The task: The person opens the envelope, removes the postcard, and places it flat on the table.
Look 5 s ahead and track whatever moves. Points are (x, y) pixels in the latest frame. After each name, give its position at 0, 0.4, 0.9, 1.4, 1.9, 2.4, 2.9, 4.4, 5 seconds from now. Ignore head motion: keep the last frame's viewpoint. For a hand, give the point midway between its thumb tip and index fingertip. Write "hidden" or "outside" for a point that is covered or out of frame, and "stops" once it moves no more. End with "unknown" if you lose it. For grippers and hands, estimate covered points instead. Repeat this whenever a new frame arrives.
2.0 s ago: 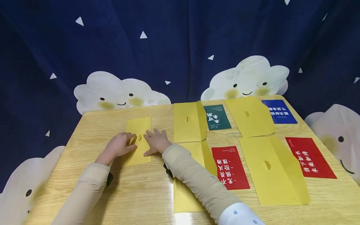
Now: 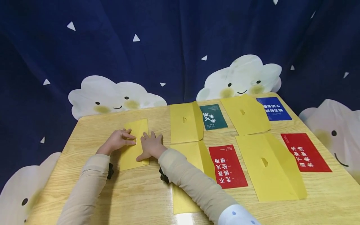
left hand: (137, 141) (137, 141) (137, 141) (137, 141) (138, 141) (139, 140) (141, 132) (144, 133) (145, 133)

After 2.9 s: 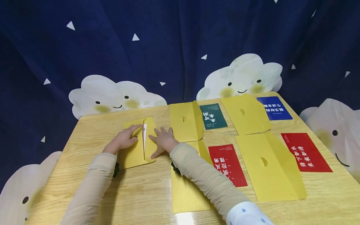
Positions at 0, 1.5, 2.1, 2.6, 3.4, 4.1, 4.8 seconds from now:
yellow envelope: (134, 142) (134, 142) (134, 142) (134, 142) (134, 142) (128, 143) (123, 144)
left hand: (141, 131) (144, 132) (144, 132) (145, 132) (144, 133) (140, 135) (135, 137)

